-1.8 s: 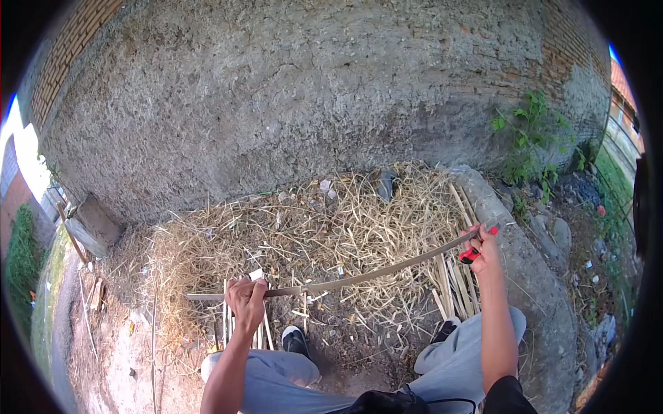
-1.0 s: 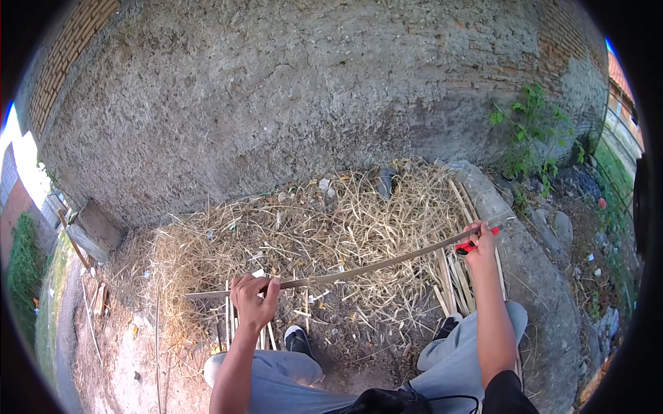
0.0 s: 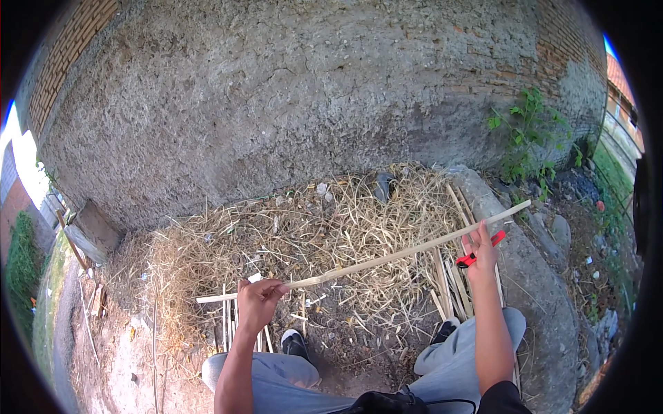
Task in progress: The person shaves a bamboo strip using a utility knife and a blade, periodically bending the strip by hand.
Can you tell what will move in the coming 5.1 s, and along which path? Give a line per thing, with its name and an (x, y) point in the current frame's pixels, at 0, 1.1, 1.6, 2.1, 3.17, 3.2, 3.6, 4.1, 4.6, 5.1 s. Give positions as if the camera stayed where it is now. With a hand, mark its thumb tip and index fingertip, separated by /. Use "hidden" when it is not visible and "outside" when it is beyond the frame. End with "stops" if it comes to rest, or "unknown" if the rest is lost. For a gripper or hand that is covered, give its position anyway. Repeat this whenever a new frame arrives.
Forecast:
long bamboo strip: (368, 264) (294, 174) (310, 130) (380, 136) (374, 247) (372, 250) (362, 270) (365, 268) (360, 276) (362, 279)
red utility knife: (482, 249) (402, 271) (403, 272) (396, 277) (392, 268) (388, 272) (373, 293) (370, 299) (373, 282) (384, 270)
left hand: (285, 289)/(281, 286) (333, 229)/(320, 211) (343, 186)/(337, 172) (384, 178)/(383, 177) (355, 303)/(366, 305) (354, 306)/(365, 308) (346, 318)/(355, 321) (346, 326)/(349, 332) (342, 330)/(346, 335) (328, 357)/(328, 364)
right hand: (483, 222)/(478, 223) (378, 273)/(378, 272) (375, 278)/(374, 267) (363, 283)/(362, 277) (396, 271)/(396, 258) (393, 276)/(390, 265) (372, 298)/(376, 291) (367, 304)/(373, 300) (370, 286)/(375, 284) (379, 272)/(383, 270)

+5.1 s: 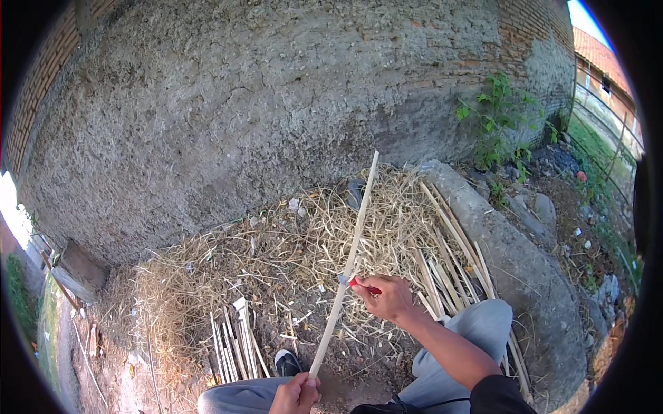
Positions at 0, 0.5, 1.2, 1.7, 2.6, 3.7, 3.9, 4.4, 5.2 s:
long bamboo strip: (339, 298) (339, 315) (335, 321) (314, 333) (339, 340) (341, 321) (334, 322) (324, 325) (328, 335)
red utility knife: (360, 285) (365, 274) (362, 280) (407, 288) (378, 284) (369, 283) (365, 287) (351, 318) (346, 330)
left hand: (315, 379)/(317, 386) outside outside outside outside (328, 341)/(340, 352) (322, 346)/(332, 357) (320, 347)/(335, 350) (324, 350)/(331, 363)
right hand: (355, 288)/(360, 285) (365, 276)/(370, 277) (366, 282)/(368, 282) (414, 262)/(399, 273) (355, 292)/(363, 292) (370, 285)/(369, 274) (368, 293)/(365, 287) (352, 322)/(350, 307) (350, 336)/(351, 324)

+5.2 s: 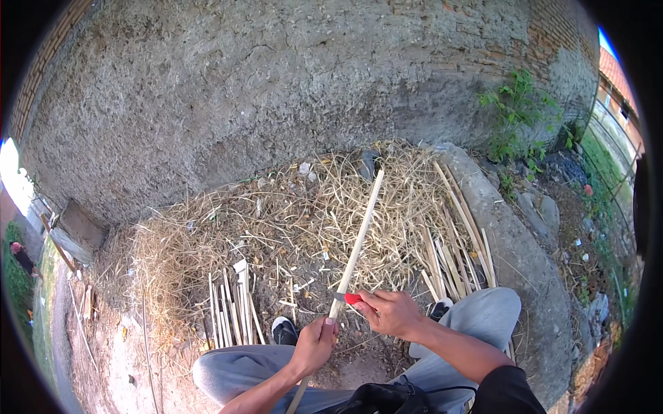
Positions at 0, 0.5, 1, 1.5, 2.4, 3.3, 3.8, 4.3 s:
long bamboo strip: (337, 303) (333, 306) (338, 324) (335, 333) (337, 312) (338, 320) (349, 318) (346, 301)
red utility knife: (356, 300) (354, 296) (386, 253) (424, 225) (359, 296) (373, 271) (384, 264) (367, 297)
left hand: (331, 320)/(336, 334) (328, 319)/(332, 335) (331, 338)/(333, 352) (326, 347)/(326, 360) (333, 315)/(338, 329) (332, 331)/(335, 348) (343, 332)/(347, 339) (345, 322)/(347, 323)
right hand: (360, 307)/(362, 294) (356, 300)/(357, 288) (389, 255)/(390, 249) (424, 227)/(428, 232) (363, 298)/(364, 291) (373, 276)/(377, 271) (385, 267)/(387, 263) (366, 302)/(368, 293)

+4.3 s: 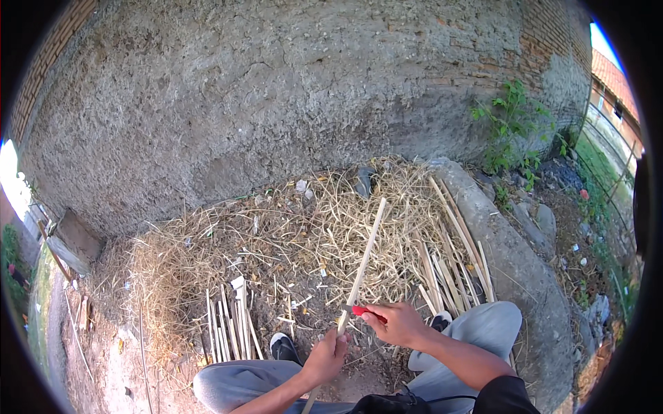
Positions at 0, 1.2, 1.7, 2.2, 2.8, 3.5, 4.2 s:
long bamboo strip: (345, 317) (339, 350) (319, 324) (331, 319) (336, 316) stops
red utility knife: (366, 313) (395, 259) (384, 292) (366, 293) (356, 310) (364, 303) (360, 310)
left hand: (344, 337)/(346, 338) (335, 365)/(336, 373) (316, 337)/(324, 344) (326, 327)/(334, 338) (332, 331)/(336, 344) (335, 331)/(340, 345) (338, 328)/(342, 341)
right hand: (365, 317)/(366, 309) (396, 263)/(399, 263) (381, 276)/(371, 288) (367, 297)/(367, 295) (357, 316)/(360, 306) (365, 308)/(373, 301) (362, 318)/(365, 305)

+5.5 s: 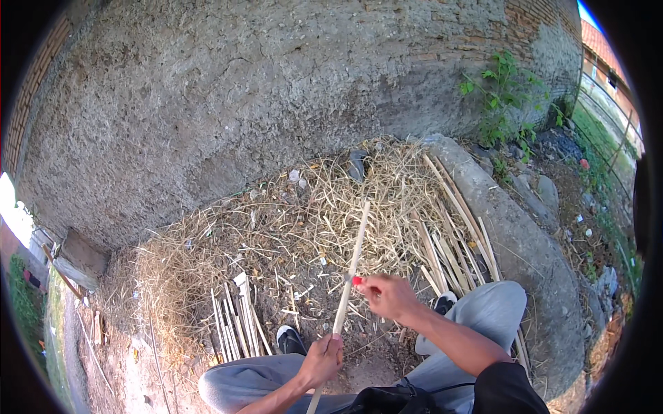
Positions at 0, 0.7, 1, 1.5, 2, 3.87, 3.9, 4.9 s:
long bamboo strip: (339, 323) (328, 335) (324, 343) (317, 363) (295, 332) (325, 323) (325, 323) (297, 364)
red utility knife: (360, 283) (358, 273) (361, 272) (370, 262) (369, 254) (357, 277) (358, 277) (390, 259)
left hand: (337, 335)/(341, 351) (326, 346)/(329, 359) (325, 376)/(326, 371) (313, 397)/(313, 395) (288, 349)/(294, 361) (321, 337)/(323, 351) (321, 338)/(323, 351) (286, 385)/(284, 399)
right hand: (360, 295)/(368, 295) (360, 277)/(365, 277) (362, 275)/(370, 277) (373, 266)/(378, 269) (368, 258)/(374, 263) (356, 282)/(366, 282) (357, 282)/(366, 281) (383, 259)/(390, 264)

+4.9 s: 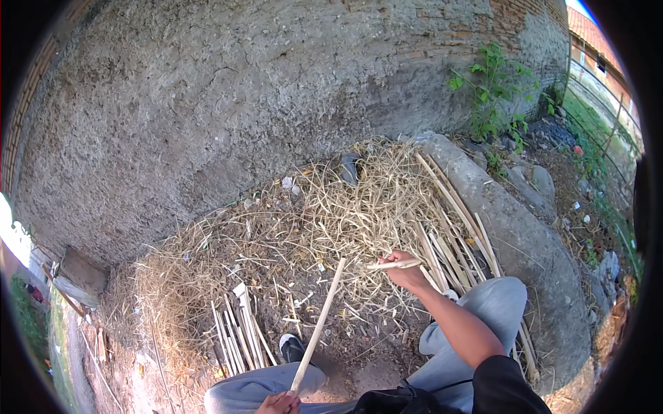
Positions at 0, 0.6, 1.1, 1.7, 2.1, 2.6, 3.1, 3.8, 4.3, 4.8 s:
long bamboo strip: (300, 373) (322, 321) (327, 314) (327, 318) (330, 321) (333, 331) (332, 337) (317, 353) (295, 382) (317, 347)
red utility knife: (387, 262) (369, 255) (372, 272) (349, 309) (347, 314) (389, 248) (370, 272) (359, 265) (383, 260) (339, 326)
left hand: (290, 395)/(290, 409) (315, 335)/(316, 352) (323, 323)/(325, 339) (324, 328)/(332, 342) (329, 332)/(333, 346) (330, 346)/(331, 362) (328, 357)/(329, 371) (316, 386)/(314, 380) (291, 411)/(291, 409) (315, 371)/(314, 374)
right hand: (380, 263)/(387, 267) (368, 260)/(373, 264) (372, 278)/(377, 281) (347, 316)/(357, 313) (347, 320)/(357, 318) (388, 250)/(395, 255) (370, 276)/(380, 275) (357, 271)/(366, 272) (375, 262)/(384, 268) (339, 334)/(348, 328)

